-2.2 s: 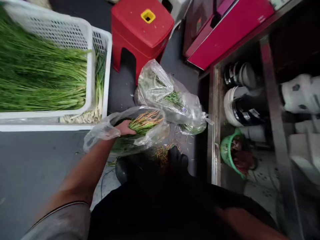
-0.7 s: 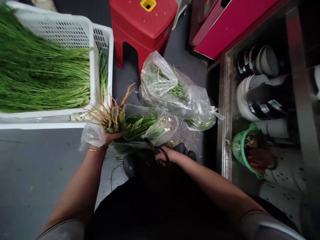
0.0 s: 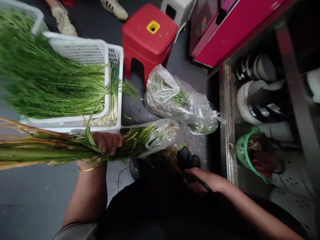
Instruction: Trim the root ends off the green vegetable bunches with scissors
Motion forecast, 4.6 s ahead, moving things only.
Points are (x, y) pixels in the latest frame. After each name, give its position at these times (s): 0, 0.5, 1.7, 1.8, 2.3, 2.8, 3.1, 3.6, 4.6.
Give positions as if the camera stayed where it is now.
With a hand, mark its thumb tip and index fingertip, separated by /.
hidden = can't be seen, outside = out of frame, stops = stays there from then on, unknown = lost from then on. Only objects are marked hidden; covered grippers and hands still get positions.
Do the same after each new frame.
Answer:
bunch of leafy greens with roots: (82, 147) (105, 238) hidden hidden hidden outside outside outside outside
black-handled scissors: (189, 177) hidden outside outside hidden hidden hidden hidden hidden
left hand: (86, 150)/(105, 154) outside/(125, 223) unknown

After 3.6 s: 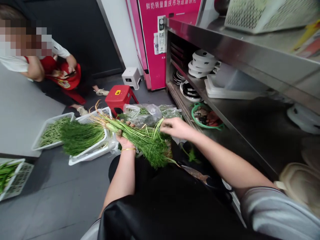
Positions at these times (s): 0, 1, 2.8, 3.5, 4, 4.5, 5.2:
bunch of leafy greens with roots: (134, 135) (125, 140) hidden (147, 138) (144, 138) (138, 140) (137, 142)
left hand: (119, 130)/(122, 123) (99, 136)/(109, 128) unknown
right hand: (163, 126)/(165, 128) (193, 98)/(188, 105) (188, 102)/(187, 107) (143, 114)/(148, 118) (149, 110)/(148, 109) (160, 140)/(159, 140) (159, 125)/(161, 127)

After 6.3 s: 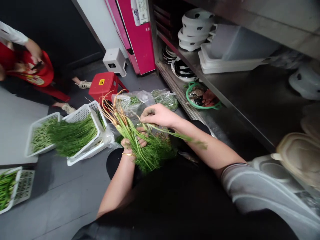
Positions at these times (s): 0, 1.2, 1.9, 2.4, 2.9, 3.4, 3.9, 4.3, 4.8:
bunch of leafy greens with roots: (136, 139) (128, 130) (94, 128) (102, 135) (144, 136) (152, 127) (146, 134) (143, 133) (144, 137)
left hand: (131, 140)/(137, 133) (119, 125)/(122, 121) (61, 128)/(71, 124) (92, 122)/(91, 120) (144, 131)/(149, 124) (140, 123)/(137, 110) (116, 126)/(136, 117) unknown
right hand: (141, 120)/(142, 121) (158, 126)/(159, 122) (154, 141)/(157, 143) (178, 134)/(183, 135) (146, 104)/(145, 96) (149, 132)/(144, 125) (151, 136)/(143, 131) (149, 140)/(141, 137) (142, 130)/(146, 129)

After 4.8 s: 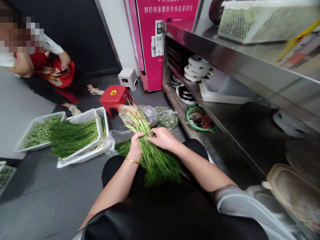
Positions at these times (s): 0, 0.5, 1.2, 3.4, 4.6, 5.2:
bunch of leafy greens with roots: (149, 145) (152, 144) (157, 143) (132, 137) (135, 137) (139, 136)
black-handled scissors: (196, 178) (196, 178) (196, 178) (196, 178) (192, 159) (180, 146)
right hand: (148, 138)/(151, 139) (153, 115)/(157, 120) (153, 127)/(159, 129) (167, 146)/(167, 129) (194, 170)/(196, 171) (176, 148)/(182, 154)

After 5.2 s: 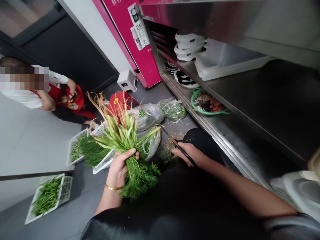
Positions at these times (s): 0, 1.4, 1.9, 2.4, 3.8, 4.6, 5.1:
bunch of leafy greens with roots: (129, 148) (138, 149) (138, 149) (140, 149) (143, 150) (144, 152) (145, 154)
left hand: (137, 149)/(136, 152) (148, 150)/(144, 152) (148, 151)/(145, 153) (149, 151)/(145, 152) (151, 150)/(149, 149) (153, 154)/(151, 152) (152, 155)/(153, 154)
right hand: (172, 150)/(181, 154) (173, 158)/(181, 163) (172, 156)/(180, 158) (176, 156)/(183, 159) (173, 153)/(183, 147) (173, 155)/(182, 147) (177, 156)/(185, 150)

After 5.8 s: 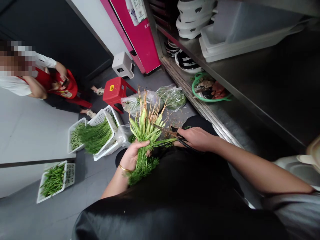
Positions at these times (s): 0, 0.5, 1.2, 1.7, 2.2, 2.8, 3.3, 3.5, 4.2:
black-handled scissors: (175, 135) (178, 134) (174, 134) (181, 133) (173, 134) (181, 129) (173, 141) (174, 140) (179, 136)
left hand: (150, 142)/(151, 142) (150, 141)/(149, 142) (155, 142)/(152, 140) (154, 141)/(152, 140) (154, 140)/(150, 145) (154, 142)/(150, 147) (151, 141)/(149, 139) (149, 144)/(147, 141) (145, 145)/(143, 141)
right hand: (174, 143)/(181, 138) (176, 144)/(184, 138) (174, 143)/(182, 136) (176, 140)/(185, 135) (173, 143)/(183, 136) (177, 136)/(187, 133) (173, 152)/(184, 143) (173, 151)/(184, 141) (178, 146)/(188, 137)

